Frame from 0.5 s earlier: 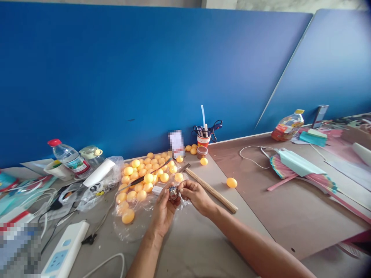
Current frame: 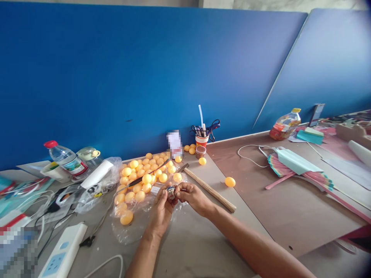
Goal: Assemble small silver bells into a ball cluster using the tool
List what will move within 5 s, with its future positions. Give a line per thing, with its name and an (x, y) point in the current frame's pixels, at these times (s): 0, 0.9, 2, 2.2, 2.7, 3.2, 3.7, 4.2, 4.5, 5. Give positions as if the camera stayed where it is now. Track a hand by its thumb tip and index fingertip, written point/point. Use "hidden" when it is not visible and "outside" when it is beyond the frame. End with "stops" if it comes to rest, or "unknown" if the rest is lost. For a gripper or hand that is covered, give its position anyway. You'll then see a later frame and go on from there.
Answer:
silver bell ball cluster: (171, 192) (174, 191) (173, 192) (169, 192) (164, 193) (158, 192) (153, 191) (159, 191) (160, 192) (165, 193)
left hand: (167, 190)/(169, 184) (171, 191)/(172, 185) (170, 190)/(170, 183) (163, 187)/(170, 185) (159, 187)/(166, 185) (152, 185)/(160, 182) (146, 185)/(156, 183) (152, 185)/(161, 183) (155, 185)/(163, 183) (159, 186)/(167, 185)
right hand: (175, 195)/(178, 195) (175, 194)/(181, 194) (175, 194)/(180, 195) (183, 184)/(186, 187) (180, 190)/(182, 192) (182, 216)/(178, 219) (177, 202)/(174, 201) (182, 203)/(177, 204) (180, 206)/(177, 204) (175, 197)/(177, 197)

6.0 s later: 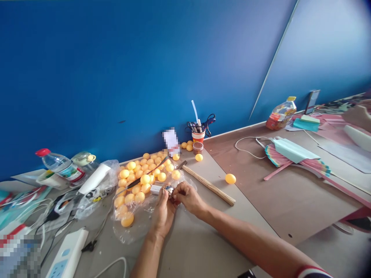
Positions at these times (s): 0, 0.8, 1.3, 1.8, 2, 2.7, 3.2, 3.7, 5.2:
silver bell ball cluster: (169, 190) (171, 191) (166, 192) (162, 192) (161, 191) (158, 190) (154, 190) (156, 190) (162, 192)
left hand: (167, 190)/(169, 183) (169, 189)/(172, 184) (161, 187)/(169, 188) (154, 187)/(165, 187) (154, 187)/(165, 187) (150, 186)/(160, 187) (146, 185)/(156, 186) (148, 186)/(158, 187) (157, 187)/(164, 188)
right hand: (173, 198)/(176, 196) (175, 195)/(179, 193) (177, 191)/(178, 190) (181, 208)/(178, 204) (181, 207)/(179, 206) (182, 201)/(175, 198) (178, 196)/(172, 192) (183, 192)/(180, 195) (175, 197)/(177, 195)

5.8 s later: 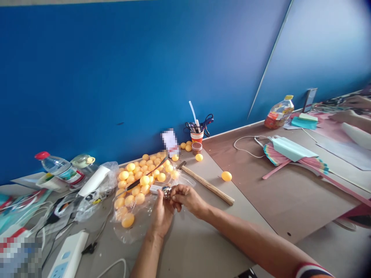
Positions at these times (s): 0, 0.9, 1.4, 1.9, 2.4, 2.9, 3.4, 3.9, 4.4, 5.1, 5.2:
left hand: (162, 189)/(172, 186) (166, 189)/(178, 189) (169, 190)/(177, 193) (161, 187)/(172, 188) (157, 187)/(164, 187) (160, 191)/(161, 182) (165, 194)/(161, 179) (162, 190)/(166, 186) (167, 191)/(169, 187) (171, 191)/(173, 186) (172, 191)/(173, 186)
right hand: (170, 199)/(173, 199) (172, 198)/(175, 189) (171, 199)/(175, 192) (178, 190)/(176, 185) (182, 202)/(180, 205) (192, 198)/(189, 197) (194, 199)/(190, 200) (177, 191)/(182, 190) (175, 195)/(176, 194) stops

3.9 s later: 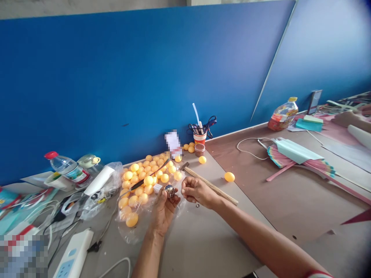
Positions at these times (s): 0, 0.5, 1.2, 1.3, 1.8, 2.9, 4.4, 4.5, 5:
silver bell ball cluster: (169, 190) (173, 191) (175, 191) (175, 191) (174, 190) (176, 193) (166, 193) (163, 193) (156, 199)
wooden-handled hammer: (208, 184) (208, 184) (208, 184) (208, 184) (208, 184) (208, 184) (190, 175) (184, 183) (179, 195)
left hand: (166, 191)/(169, 186) (171, 191)/(173, 188) (175, 192)/(177, 186) (176, 192)/(177, 187) (174, 191)/(175, 186) (178, 193)/(177, 187) (156, 189)/(165, 185) (154, 189)/(163, 186) (151, 190)/(155, 188)
right hand: (181, 191)/(186, 191) (179, 196)/(180, 194) (177, 196)/(181, 194) (177, 196)/(182, 194) (179, 195)/(180, 197) (181, 196)/(183, 195) (193, 176)/(189, 179) (189, 182)/(186, 187) (184, 194)/(185, 202)

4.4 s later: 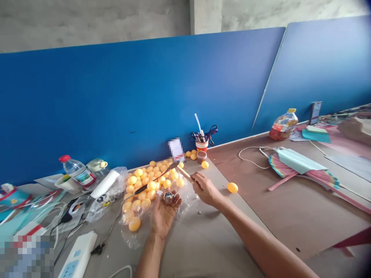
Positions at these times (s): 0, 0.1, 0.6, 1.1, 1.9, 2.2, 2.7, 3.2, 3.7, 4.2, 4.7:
silver bell ball cluster: (168, 198) (165, 198) (158, 204) (160, 204) (161, 204) (162, 205) (161, 203) (158, 203) (156, 201) (156, 202) (155, 197)
wooden-handled hammer: (192, 181) (186, 188) (181, 200) (179, 201) (181, 201) (180, 202) (182, 199) (181, 201) (182, 198) (178, 203) (180, 197)
left hand: (159, 193)/(168, 190) (157, 193)/(165, 191) (154, 194)/(158, 193) (153, 195)/(159, 194) (154, 195)/(160, 194) (153, 195)/(161, 194) (151, 195)/(161, 193) stops
right hand: (194, 182)/(191, 184) (191, 187)/(188, 192) (185, 199)/(187, 207) (185, 198)/(188, 205) (186, 199)/(190, 206) (185, 200)/(189, 207) (184, 199)/(187, 206) (184, 198)/(188, 205) (184, 199)/(187, 206) (183, 201)/(187, 209) (184, 198)/(186, 206)

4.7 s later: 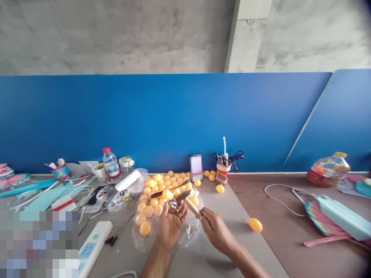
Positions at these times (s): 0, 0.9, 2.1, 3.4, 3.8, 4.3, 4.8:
wooden-handled hammer: (198, 214) (198, 216) (197, 217) (203, 207) (204, 208) (210, 215) (210, 217)
left hand: (170, 201)/(177, 201) (173, 202)/(179, 204) (167, 201)/(176, 204) (171, 201)/(177, 203) (179, 208)/(179, 203) stops
right hand: (201, 216)/(203, 225) (200, 217)/(204, 226) (200, 216)/(203, 225) (205, 210)/(205, 217) (206, 210)/(203, 212) (204, 213)/(203, 214) (205, 215)/(203, 214)

